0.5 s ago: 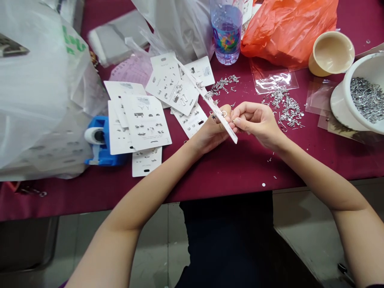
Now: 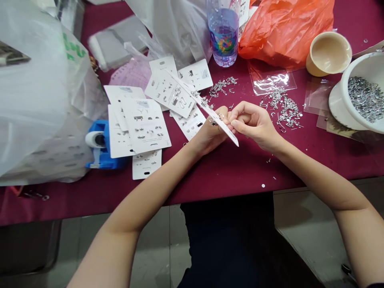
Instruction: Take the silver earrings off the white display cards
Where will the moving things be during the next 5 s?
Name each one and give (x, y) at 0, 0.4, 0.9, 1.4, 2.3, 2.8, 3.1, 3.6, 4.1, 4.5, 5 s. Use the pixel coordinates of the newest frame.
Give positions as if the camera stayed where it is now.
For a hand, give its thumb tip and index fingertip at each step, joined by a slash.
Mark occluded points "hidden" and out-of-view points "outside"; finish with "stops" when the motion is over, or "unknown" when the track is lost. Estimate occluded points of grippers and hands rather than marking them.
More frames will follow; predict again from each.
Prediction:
white display card with silver earrings: (207, 110) (209, 107) (210, 106) (213, 113) (212, 105) (216, 106) (217, 107) (212, 109) (215, 109) (217, 114) (214, 111)
left hand: (231, 121)/(219, 125) (230, 120)/(220, 125) (235, 123)/(221, 125) (240, 129)/(222, 129) (239, 125)/(222, 125) (237, 122)/(224, 125) (237, 124)/(222, 126) (234, 124)/(220, 127) (237, 124)/(220, 125) (237, 127)/(221, 128) (236, 127)/(221, 128)
right hand: (228, 124)/(234, 121) (227, 125)/(234, 121) (234, 124)/(234, 126) (236, 130)/(241, 132) (228, 129)/(235, 124) (229, 126)/(236, 122) (229, 128)/(237, 124) (228, 127)/(241, 126) (228, 125)/(241, 125) (228, 131)/(243, 126) (229, 127)/(240, 127)

